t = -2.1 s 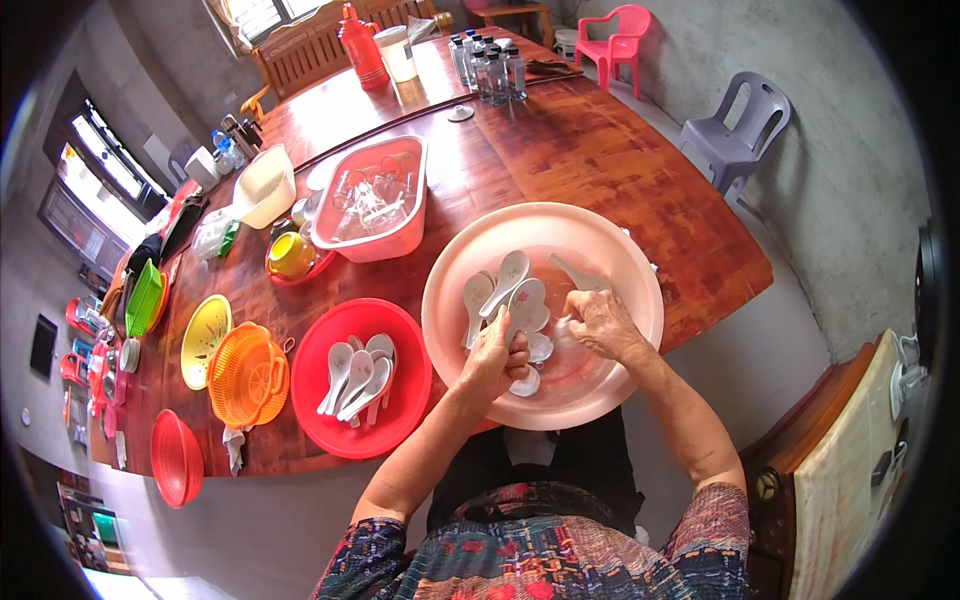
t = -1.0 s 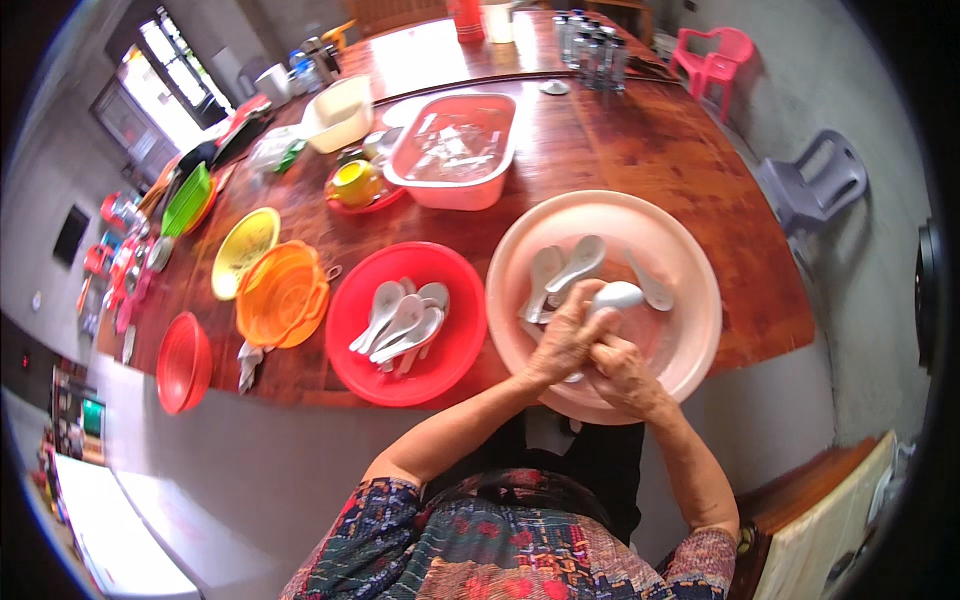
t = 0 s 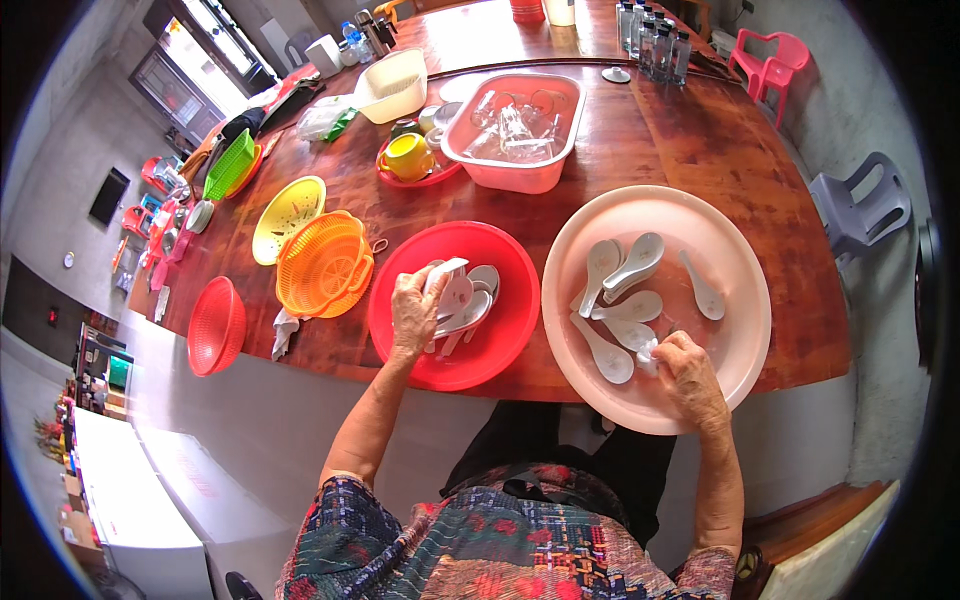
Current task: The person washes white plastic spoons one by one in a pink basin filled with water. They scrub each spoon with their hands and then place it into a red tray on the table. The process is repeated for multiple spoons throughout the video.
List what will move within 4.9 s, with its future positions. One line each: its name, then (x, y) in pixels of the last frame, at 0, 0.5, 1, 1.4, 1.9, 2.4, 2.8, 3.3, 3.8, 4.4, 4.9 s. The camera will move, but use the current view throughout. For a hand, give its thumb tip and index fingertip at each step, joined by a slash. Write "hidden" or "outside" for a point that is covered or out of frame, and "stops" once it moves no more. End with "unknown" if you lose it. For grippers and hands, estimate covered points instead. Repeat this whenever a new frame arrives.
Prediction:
small white cloth: (648, 354) (651, 349) (655, 371) (658, 364) (662, 355) (668, 292) (680, 268) (671, 260) (659, 340) (638, 283) (641, 255)
white soup spoon: (638, 258) (638, 258) (638, 258) (638, 258) (663, 268) (666, 280) (664, 284) (652, 294) (634, 291) (620, 310) (625, 300)
left hand: (444, 276)/(436, 266) (423, 285)/(405, 267) (619, 289)/(617, 272) (607, 261)/(594, 258) (650, 287)/(657, 278) (653, 300)/(662, 297) (657, 304)/(669, 305) (643, 286)/(649, 277) (620, 271)/(640, 290) (623, 267)/(655, 276) (617, 275)/(643, 295)
right hand: (664, 364)/(658, 355) (663, 358)/(659, 351) (660, 375)/(658, 378) (658, 369)/(656, 372) (673, 355)/(672, 343) (685, 272)/(684, 250) (674, 285)/(673, 263) (679, 265)/(679, 250) (671, 336)/(671, 333) (633, 292)/(638, 285) (650, 271)/(655, 262)

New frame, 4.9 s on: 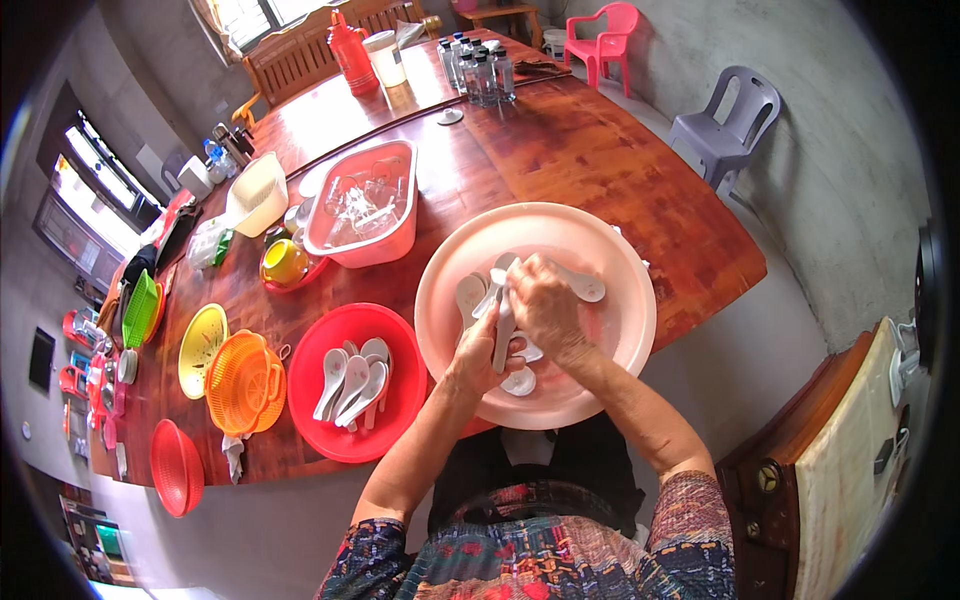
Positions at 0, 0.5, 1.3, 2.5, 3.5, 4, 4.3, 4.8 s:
small white cloth: (501, 277) (575, 349) (508, 381) (553, 364) (562, 349) (585, 346) (558, 359) (542, 301)
white soup spoon: (504, 321) (501, 305) (501, 297) (396, 287) (353, 346) (336, 371) stops
white soup spoon: (516, 381) (516, 381) (516, 381) (516, 381) (516, 381) (522, 371) (543, 334) (537, 309)
left hand: (489, 303)/(519, 310) (481, 295)/(507, 297) (488, 291)/(505, 283) (397, 299)/(396, 291) (365, 327)/(355, 313) (514, 371)/(514, 362) (541, 342)/(538, 344) (528, 308)/(545, 300)
right hand: (514, 288)/(517, 278) (585, 343)/(580, 335) (509, 364)/(506, 360) (572, 358)/(570, 353) (576, 353)/(572, 348) (590, 333)/(591, 325) (565, 354)/(561, 347) (547, 289)/(546, 277)

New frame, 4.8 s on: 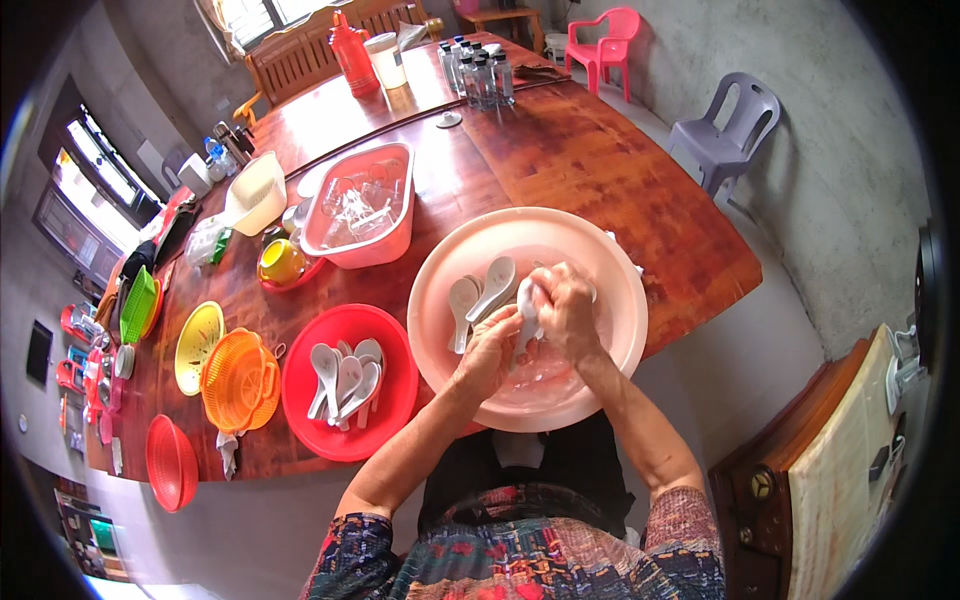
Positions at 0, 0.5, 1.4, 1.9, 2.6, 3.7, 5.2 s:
small white cloth: (530, 304) (518, 313) (497, 328) (532, 335) (488, 334) (522, 331) (536, 371)
white soup spoon: (525, 312) (502, 301) (501, 353) (494, 319) (488, 310) (497, 286) (347, 337)
left hand: (516, 311)/(533, 303) (512, 304)/(506, 293) (484, 303)/(513, 302) (470, 294)/(501, 300) (464, 289)/(505, 291) (508, 307)/(523, 313) (366, 334)/(351, 326)
right hand: (535, 292)/(534, 281) (572, 314)/(572, 310) (508, 323)/(509, 317) (548, 353)/(551, 349) (495, 341)/(493, 332) (524, 335)/(518, 321) (538, 375)/(537, 363)

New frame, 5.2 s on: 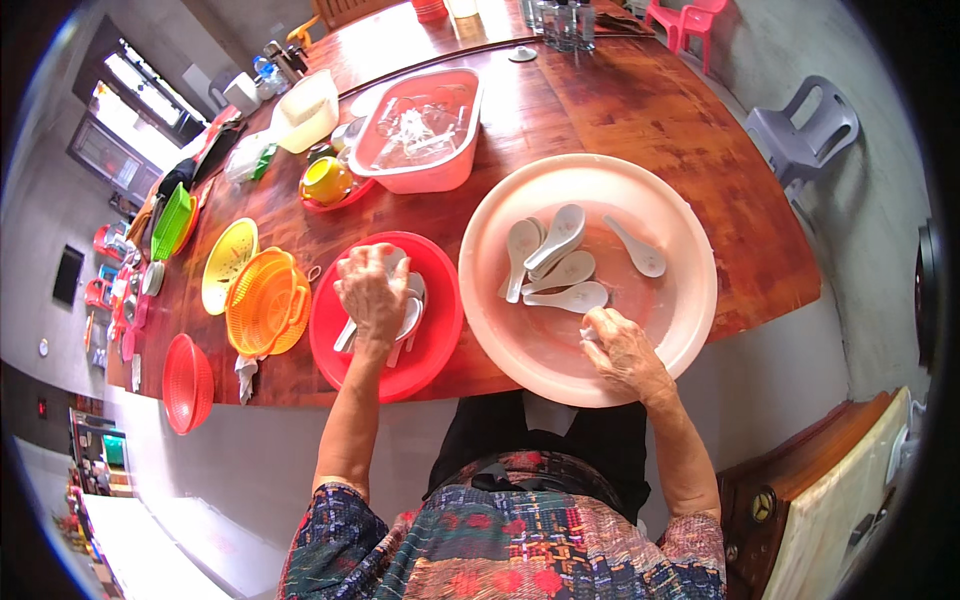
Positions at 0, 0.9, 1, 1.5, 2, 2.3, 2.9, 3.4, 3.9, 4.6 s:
small white cloth: (590, 336) (575, 317) (576, 318) (600, 257) (561, 280) (580, 232) (596, 303) hidden hidden (585, 246)
white soup spoon: (574, 298) (568, 314) (568, 313) (584, 276) (559, 290) (582, 265) (561, 261) (563, 251) (556, 253) (576, 259)
left hand: (411, 266)/(395, 256) (573, 313)/(571, 325) (569, 313)/(566, 322) (570, 305)/(568, 305) (556, 267)/(566, 289) (571, 273)/(572, 288) (551, 253)/(567, 267) (536, 241)/(570, 261) (557, 261)/(559, 260) (580, 274)/(586, 277)
right hand: (590, 341)/(592, 328) (583, 326)/(580, 320) (586, 324)/(583, 319) (606, 262)/(607, 256) (565, 284)/(568, 285) (596, 235)/(597, 229) (601, 300)/(600, 296) (557, 285)/(550, 273) (591, 318)/(589, 308) (589, 219)/(590, 205)

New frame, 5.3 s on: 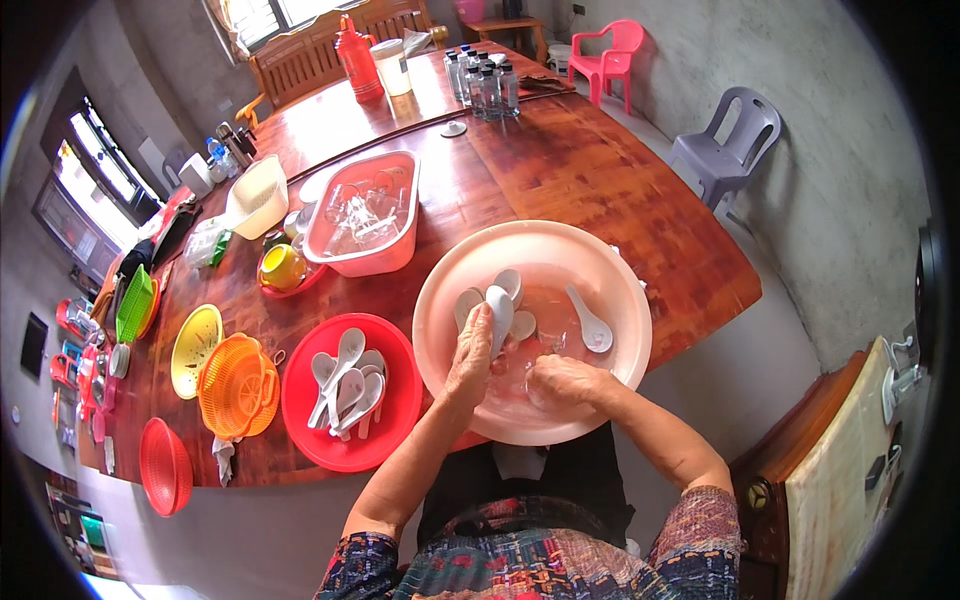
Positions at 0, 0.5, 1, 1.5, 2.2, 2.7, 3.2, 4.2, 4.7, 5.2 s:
small white cloth: (534, 381) (516, 301) (515, 300) (489, 316) (475, 303) (530, 386) (552, 361) (592, 311) (574, 337) (549, 372)
white soup spoon: (498, 315) (499, 307) (487, 312) (493, 335) (486, 335) (498, 307) (511, 310) (377, 386) (388, 408) (383, 414)
white soup spoon: (591, 325) (591, 325) (591, 325) (591, 325) (591, 325) (591, 325) (591, 325) (591, 325) (585, 307) (539, 368)
left hand: (482, 305)/(504, 312) (499, 311)/(517, 322) (473, 307)/(501, 313) (477, 310)/(511, 302) (471, 307)/(499, 295) (497, 315)/(500, 301) (510, 316)/(519, 299) (386, 401)/(373, 376) (388, 413)/(381, 391) (527, 382)/(537, 333)
right hand: (541, 386)/(537, 380) (528, 286)/(523, 279) (524, 299)/(521, 293) (494, 330)/(494, 326) (490, 318)/(488, 311) (544, 379)/(544, 377) (514, 346)/(514, 337) (605, 312)/(603, 309) (593, 344)/(592, 336) (557, 380)/(562, 373)

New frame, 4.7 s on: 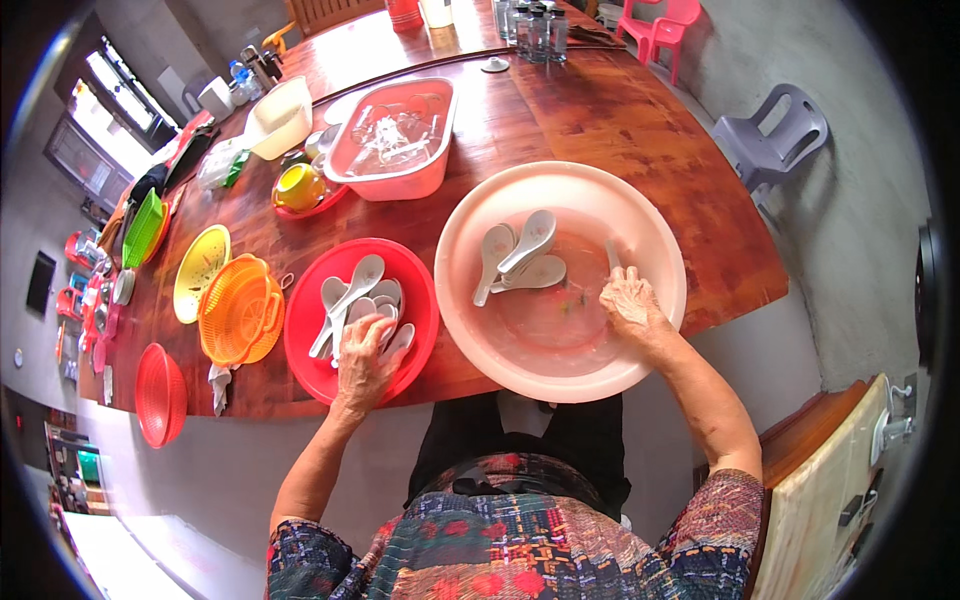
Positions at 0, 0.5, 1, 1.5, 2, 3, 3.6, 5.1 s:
small white cloth: (605, 292) (577, 325) (584, 311) (526, 246) (523, 233) (520, 264) hidden (566, 340)
white soup spoon: (615, 264) (568, 319) (519, 260) (517, 266) (516, 278) (510, 248) (528, 266) (518, 266)
left hand: (396, 349)/(391, 324) (550, 332)/(569, 281) (511, 250)/(532, 259) (499, 245)/(540, 251) (493, 240)/(543, 251) (520, 257)/(537, 262) (521, 250)/(530, 256) (502, 243)/(511, 237)
right hand: (618, 304)/(617, 295) (586, 335)/(590, 328) (589, 307)/(593, 303) (529, 269)/(525, 259) (527, 247)/(529, 240) (525, 284)/(528, 274) (585, 304)/(588, 303) (573, 325)/(574, 327)

